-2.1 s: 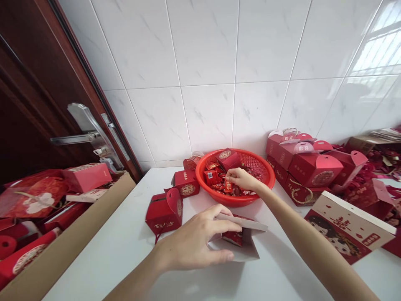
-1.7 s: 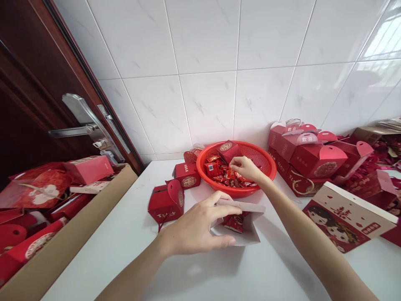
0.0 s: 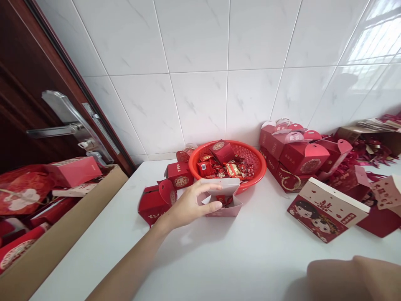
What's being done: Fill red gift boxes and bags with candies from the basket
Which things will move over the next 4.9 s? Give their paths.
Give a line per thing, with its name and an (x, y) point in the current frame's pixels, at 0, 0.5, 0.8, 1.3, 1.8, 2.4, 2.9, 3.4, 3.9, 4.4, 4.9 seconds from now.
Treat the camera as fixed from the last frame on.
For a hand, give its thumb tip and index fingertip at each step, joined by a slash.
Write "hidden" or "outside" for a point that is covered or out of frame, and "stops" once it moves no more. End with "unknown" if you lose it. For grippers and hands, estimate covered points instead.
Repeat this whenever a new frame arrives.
red floral gift bag: (222, 198) (221, 202) (220, 203) (217, 204) (224, 207) (305, 208) (323, 202) (323, 198) stops
red gift box with cord handles: (157, 203) (157, 203) (157, 203) (157, 203) (157, 203) (157, 203) (157, 203) (157, 203) (157, 203) (156, 204) (209, 225)
left hand: (223, 205)/(225, 191) (211, 193)/(215, 171) (212, 187)/(209, 173) (208, 183)/(204, 183) (207, 179)/(205, 167) (227, 210)/(227, 212) (229, 217)/(228, 221) (228, 219)/(228, 221) (217, 210)/(220, 211) (149, 197)/(149, 200) (192, 209)/(215, 213)

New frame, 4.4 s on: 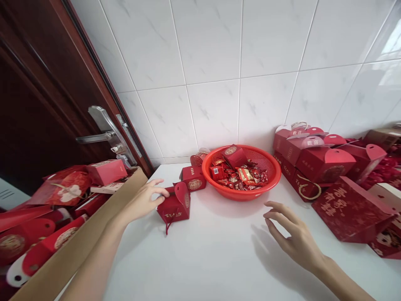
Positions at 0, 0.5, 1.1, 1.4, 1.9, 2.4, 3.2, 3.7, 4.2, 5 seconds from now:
red gift box with cord handles: (174, 203) (222, 227) (226, 227) (224, 226) (227, 220) (231, 221) stops
bunch of red and gold wrapped candies: hidden hidden hidden hidden hidden (244, 173) (243, 164) (257, 151) (257, 155) (263, 156)
left hand: (167, 196)/(167, 199) (206, 210)/(229, 216) (228, 203)/(220, 213) (209, 239)/(222, 198) (214, 227)/(223, 193) (221, 180)/(223, 179) (238, 174)/(242, 164) (239, 177)/(241, 171) (249, 190)/(255, 187) (247, 175)/(252, 174)
right hand: (271, 220)/(266, 221) (230, 203)/(226, 207) (231, 208)/(248, 219) (243, 229)/(250, 218) (246, 224)/(246, 211) (248, 173)/(246, 173) (244, 167)/(244, 161) (256, 151)/(257, 151) (258, 155)/(265, 151) (262, 150)/(265, 150)

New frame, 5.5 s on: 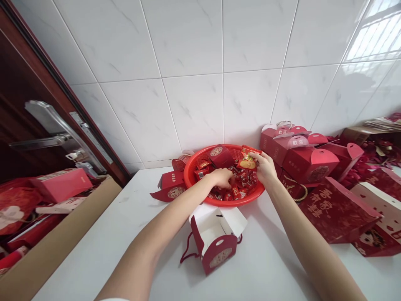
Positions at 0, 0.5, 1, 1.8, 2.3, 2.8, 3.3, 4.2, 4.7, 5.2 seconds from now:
bunch of red and gold wrapped candies: (248, 159) (248, 160) (249, 160) (248, 160) (248, 161) (248, 161) (248, 163) (251, 157) (252, 157) (256, 153)
left hand: (228, 189)/(233, 186) (236, 170)/(229, 174) (241, 198)/(248, 197) (226, 180)/(230, 181) (220, 187)/(228, 184) (226, 195)/(229, 190) (232, 164)/(236, 162) (222, 178)/(229, 177) (234, 179)/(232, 179) (231, 163)/(229, 155)

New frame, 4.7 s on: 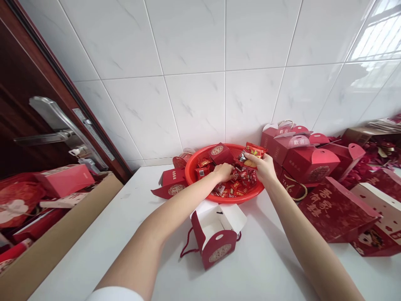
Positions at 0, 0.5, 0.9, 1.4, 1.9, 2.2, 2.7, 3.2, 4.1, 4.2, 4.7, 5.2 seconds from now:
red gift box with cord handles: (216, 235) (216, 235) (216, 235) (217, 235) (215, 240) (215, 239) (208, 253) (208, 249) (214, 246) (214, 245) (213, 246) (212, 251)
bunch of red and gold wrapped candies: (253, 156) (256, 151) (245, 180) (207, 202) (187, 266) (187, 266) (187, 266) hidden hidden hidden hidden hidden
left hand: (234, 177)/(232, 178) (232, 161)/(230, 153) (222, 197)/(219, 179) (198, 243)/(204, 215) (194, 251)/(202, 216) (192, 254)/(204, 215) (187, 260)/(206, 219) (192, 245)/(199, 222) (203, 250)/(202, 233) (203, 250)/(203, 232) (204, 252)/(203, 230) (210, 243)/(214, 223)
right hand: (243, 153)/(248, 152) (246, 147)/(248, 146) (229, 173)/(225, 163) (205, 209)/(204, 200) (206, 222)/(200, 204) (226, 216)/(232, 212) (217, 256)/(217, 244) unknown

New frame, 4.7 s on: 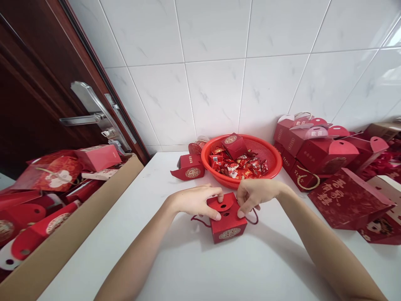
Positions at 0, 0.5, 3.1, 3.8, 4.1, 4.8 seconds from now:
red gift box with cord handles: (226, 219) (229, 219) (283, 183) (303, 104) (296, 110) (295, 114)
left hand: (221, 220)/(218, 204) (231, 208)/(234, 194) (243, 214)/(237, 185) (250, 225)/(250, 205) (251, 225)/(251, 208) (247, 225)/(250, 212)
right hand: (238, 223)/(249, 212) (242, 197)/(244, 194) (290, 124)/(297, 138) (327, 61)/(323, 66) (306, 84)/(306, 87) (305, 82)/(304, 86)

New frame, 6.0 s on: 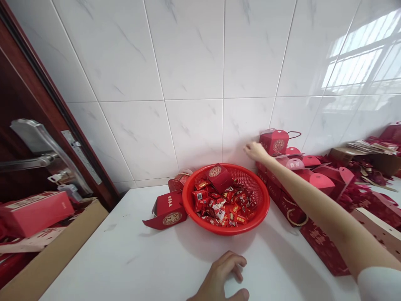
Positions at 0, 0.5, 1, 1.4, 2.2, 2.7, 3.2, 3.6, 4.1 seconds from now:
red gift box with cord handles: (168, 211) (168, 211) (168, 211) (168, 211) (169, 213) (154, 239) (182, 247) (215, 248) (238, 273)
left hand: (245, 298)/(245, 269) outside/(247, 273) (242, 300)/(247, 273) outside/(249, 275) (154, 229)/(151, 215) (135, 235)/(136, 226) (153, 228)/(158, 227) (174, 245)/(175, 239) outside

